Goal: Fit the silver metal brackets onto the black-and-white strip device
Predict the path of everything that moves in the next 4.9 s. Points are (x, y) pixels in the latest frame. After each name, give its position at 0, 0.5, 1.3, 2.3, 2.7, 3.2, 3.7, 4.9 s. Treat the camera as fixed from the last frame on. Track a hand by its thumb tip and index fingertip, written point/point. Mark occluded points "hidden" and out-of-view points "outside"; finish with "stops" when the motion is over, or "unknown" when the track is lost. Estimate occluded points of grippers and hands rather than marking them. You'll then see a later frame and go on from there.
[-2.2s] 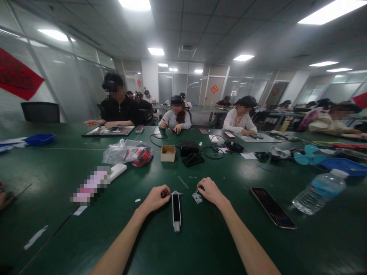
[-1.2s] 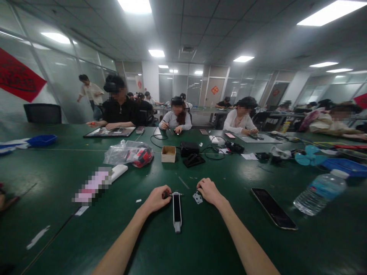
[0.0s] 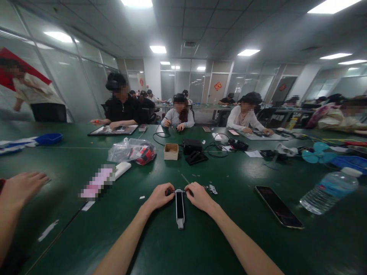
left hand: (174, 194)/(175, 193) (174, 194)/(174, 193) (161, 196)/(161, 194) (94, 190)/(98, 178) (103, 194)/(109, 182) (105, 206)/(109, 185) (107, 203)/(117, 193) (149, 200)/(137, 217)

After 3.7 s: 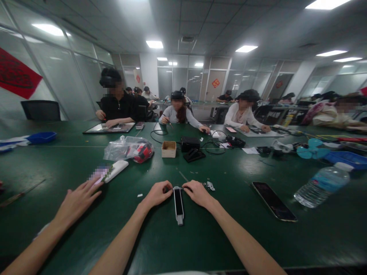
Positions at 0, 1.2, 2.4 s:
left hand: (104, 202)/(114, 192) (146, 198)/(134, 215) unknown

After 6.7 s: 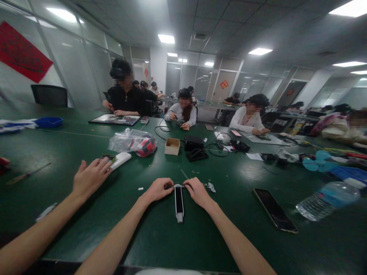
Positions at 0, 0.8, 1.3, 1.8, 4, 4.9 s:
left hand: (88, 163)/(107, 155) (81, 164)/(99, 154) (85, 164)/(102, 154) (89, 166)/(103, 155) unknown

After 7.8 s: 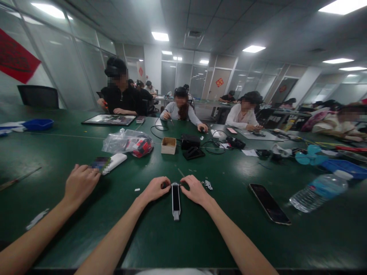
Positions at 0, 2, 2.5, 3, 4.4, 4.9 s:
tiny silver metal piece: hidden (202, 182) (202, 182) (196, 179) (181, 185) (181, 185)
right hand: (183, 186)/(181, 183) (203, 183)/(203, 184) (203, 184)/(203, 186) (196, 181)/(197, 182) (183, 187)/(183, 187) (184, 187)/(182, 187)

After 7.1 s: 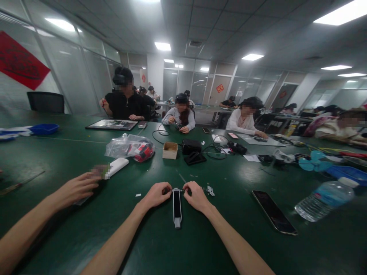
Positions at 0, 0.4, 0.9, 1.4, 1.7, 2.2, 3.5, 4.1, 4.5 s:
right hand: (187, 191)/(184, 191) (186, 191)/(183, 191) (185, 192)/(182, 192) (184, 192)/(182, 191) (183, 192)/(181, 191) (183, 193)/(181, 191) (207, 179)/(205, 179) (205, 187)/(204, 187) (202, 189)/(202, 191)

